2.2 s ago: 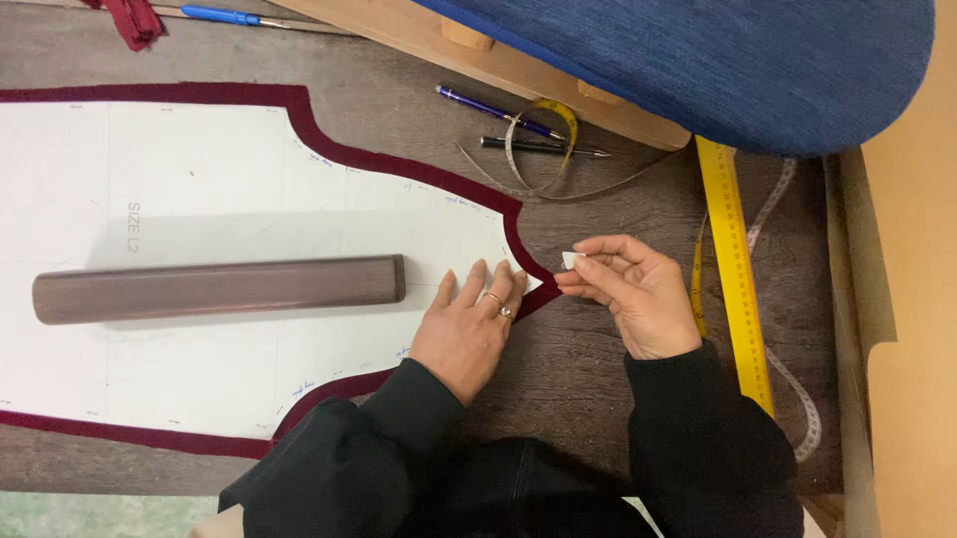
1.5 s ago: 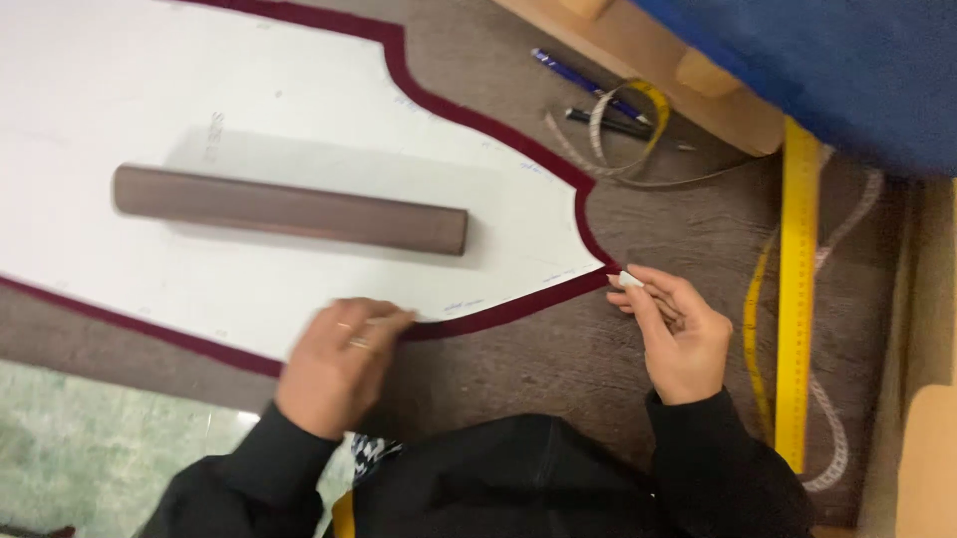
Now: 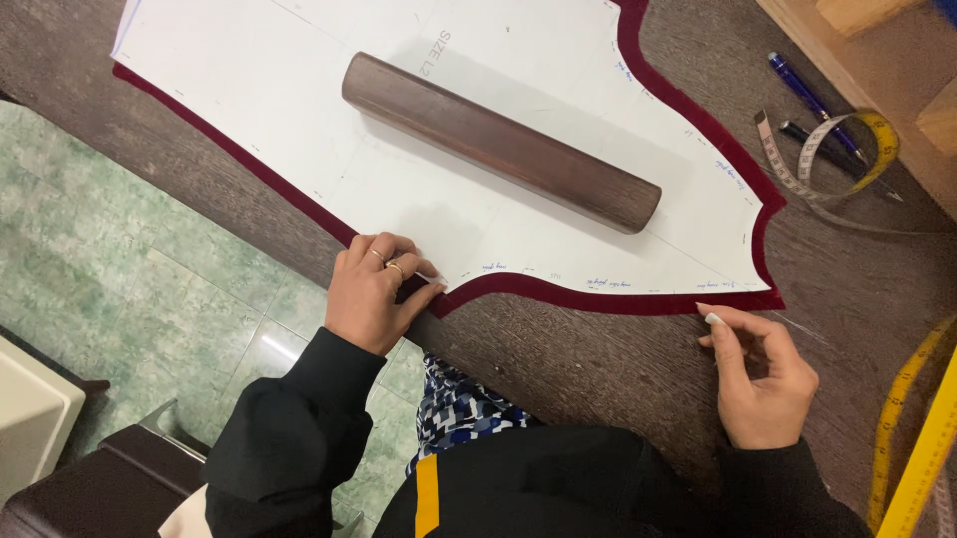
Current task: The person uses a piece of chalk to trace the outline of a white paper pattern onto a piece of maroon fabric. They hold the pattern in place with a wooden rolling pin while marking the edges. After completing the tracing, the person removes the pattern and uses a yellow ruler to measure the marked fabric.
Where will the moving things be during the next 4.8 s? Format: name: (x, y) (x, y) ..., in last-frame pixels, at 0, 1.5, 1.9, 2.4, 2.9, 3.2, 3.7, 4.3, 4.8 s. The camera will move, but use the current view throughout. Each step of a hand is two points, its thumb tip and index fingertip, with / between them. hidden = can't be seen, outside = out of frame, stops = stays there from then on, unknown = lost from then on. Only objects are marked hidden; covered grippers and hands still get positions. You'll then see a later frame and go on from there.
small white tailor's chalk: (713, 320) (768, 347) (773, 343) (778, 341) (775, 340) stops
left hand: (440, 283)/(430, 275) (442, 273)/(432, 255) (590, 86)/(613, 42) (598, 71)/(625, 27) (602, 115)/(626, 82) (472, 112)/(489, 79) (235, 37)/(235, 25) outside outside
right hand: (718, 322)/(716, 312) (781, 352)/(774, 353) (792, 343)/(785, 342) (809, 332)/(795, 338) (780, 315)/(787, 271) (777, 299)/(768, 268) (561, 180)/(577, 129) (467, 126)/(486, 58) (454, 161)/(478, 97)

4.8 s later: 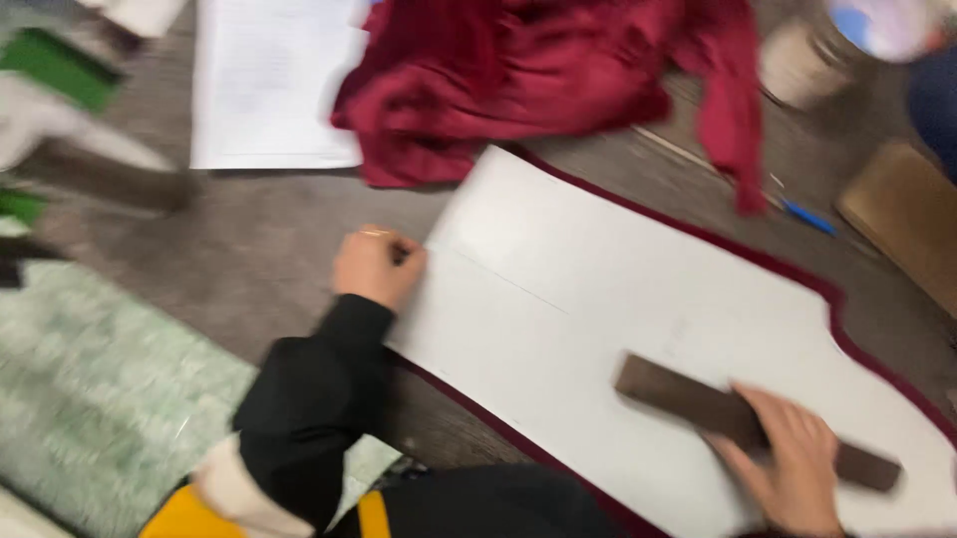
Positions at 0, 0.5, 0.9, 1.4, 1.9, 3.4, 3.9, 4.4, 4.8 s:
left hand: (416, 253)/(416, 256) (395, 236)/(393, 230) (605, 495)/(627, 487) outside outside outside outside outside outside
right hand: (715, 442)/(735, 388) outside outside outside outside outside outside outside outside

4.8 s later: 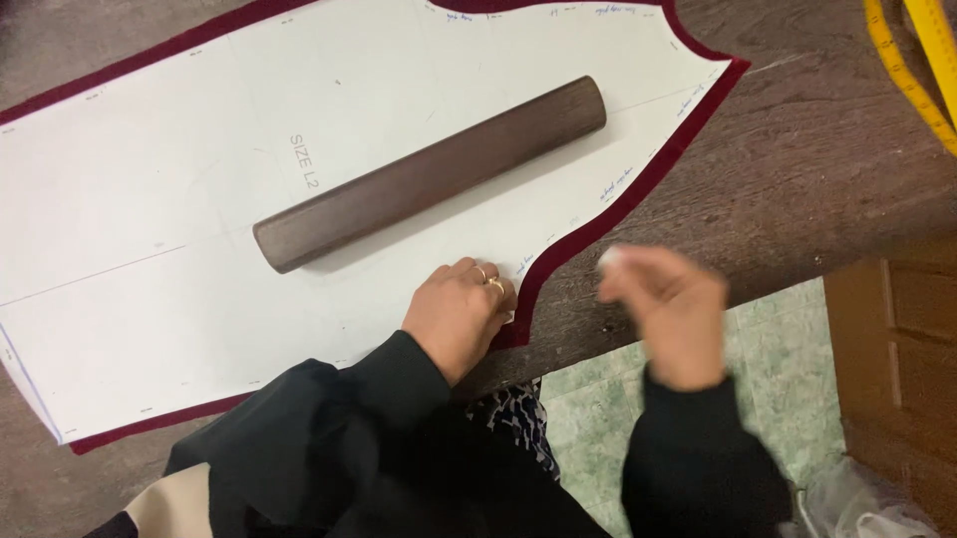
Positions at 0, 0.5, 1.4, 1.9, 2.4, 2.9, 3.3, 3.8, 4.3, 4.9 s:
small white tailor's chalk: (609, 259) (521, 304) (510, 299) (511, 303) (510, 306) (538, 308) (507, 322) (518, 316) (499, 323) (491, 323)
right hand: (605, 272)/(609, 250) (526, 312)/(528, 298) (520, 307)/(521, 299) (521, 309)/(518, 301) (523, 315)/(517, 307) (547, 318)/(537, 302) (528, 322)/(514, 319) (538, 320)/(527, 323) (516, 329)/(503, 335) (496, 332)/(490, 335)

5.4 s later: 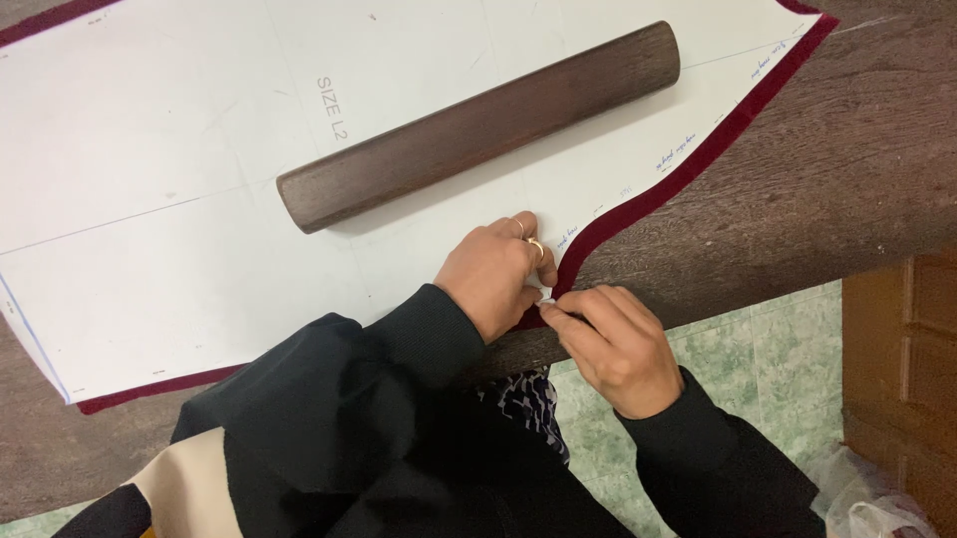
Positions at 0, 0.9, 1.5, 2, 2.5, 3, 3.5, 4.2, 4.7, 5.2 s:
small white tailor's chalk: (544, 302) (558, 304) (540, 304) (535, 305) (610, 252) (594, 238) (587, 237) (566, 298) (656, 235) (639, 215)
left hand: (532, 295)/(538, 288) (535, 295)/(538, 288) (529, 293)/(537, 287) (526, 294)/(537, 289) (552, 272)/(560, 243) (552, 270)/(574, 230) (548, 267)/(573, 228) (552, 267)/(575, 228) (587, 219)/(607, 205) (590, 217)/(621, 197)
right hand: (552, 316)/(547, 317) (575, 314)/(565, 316) (554, 312)/(547, 314) (545, 313)/(537, 318) (611, 268)/(620, 258) (595, 247)/(600, 235) (591, 246)/(595, 235) (577, 308)/(570, 295) (651, 246)/(658, 223) (648, 216)/(653, 207)

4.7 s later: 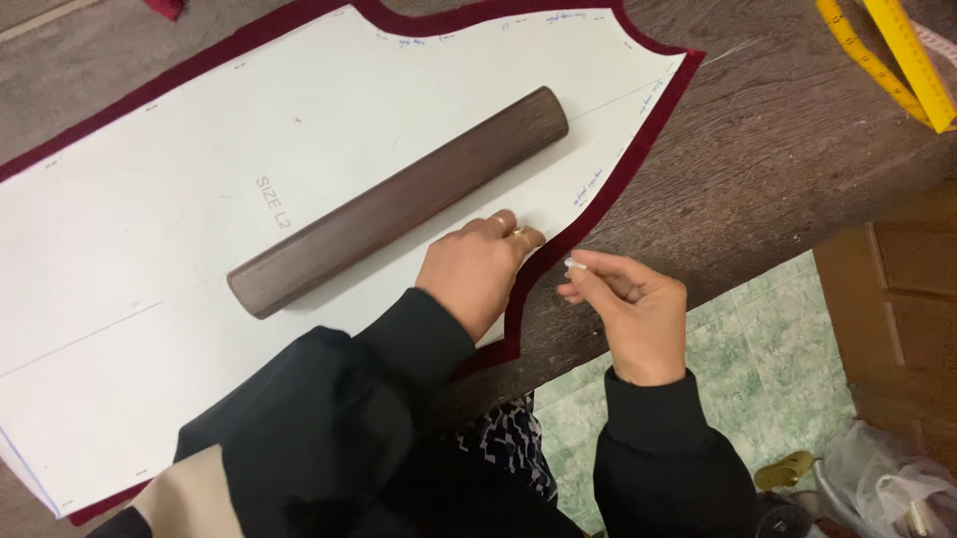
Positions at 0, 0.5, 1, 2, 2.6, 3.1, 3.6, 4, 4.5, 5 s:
small white tailor's chalk: (574, 265) (561, 247) (560, 237) (526, 264) (584, 221) (583, 219) (546, 252) (601, 193) (601, 194) (569, 237)
left hand: (512, 260)/(529, 244) (520, 255)/(544, 233) (519, 256)/(545, 230) (519, 258)/(545, 229) (540, 234)/(572, 210) (546, 234)/(572, 207) (550, 233)/(577, 211) (561, 211)/(589, 187) (565, 211)/(588, 186) (571, 213)/(593, 185)
right hand: (572, 275)/(574, 253) (568, 247)/(572, 238) (567, 240)/(570, 233) (537, 268)/(528, 261) (590, 226)/(593, 216) (590, 223)/(588, 216) (552, 261)/(541, 250) (611, 200)/(610, 191) (614, 197)/(610, 188) (576, 248)/(567, 235)

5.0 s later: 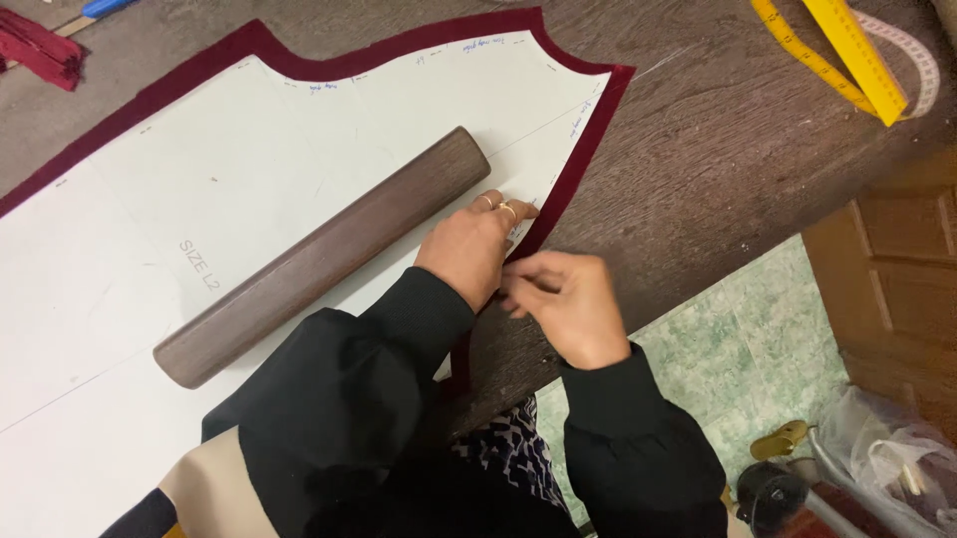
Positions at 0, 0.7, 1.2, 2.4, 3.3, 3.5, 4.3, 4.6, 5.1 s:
small white tailor's chalk: (501, 275) (563, 185) (558, 184) (633, 114) (624, 80) (615, 81) stops
left hand: (506, 247)/(526, 215) (520, 213)/(548, 186) (516, 212)/(548, 182) (558, 131)/(563, 125) (559, 133)/(571, 96) (561, 131)/(577, 97) (569, 112)/(578, 113) (576, 107)/(588, 102) (568, 123)/(590, 100)
right hand: (509, 285)/(499, 273) (575, 189)/(571, 180) (571, 187)/(565, 180) (647, 114)/(644, 105) (637, 84)/(633, 75) (625, 83)/(623, 76) (624, 79)/(619, 71) stops

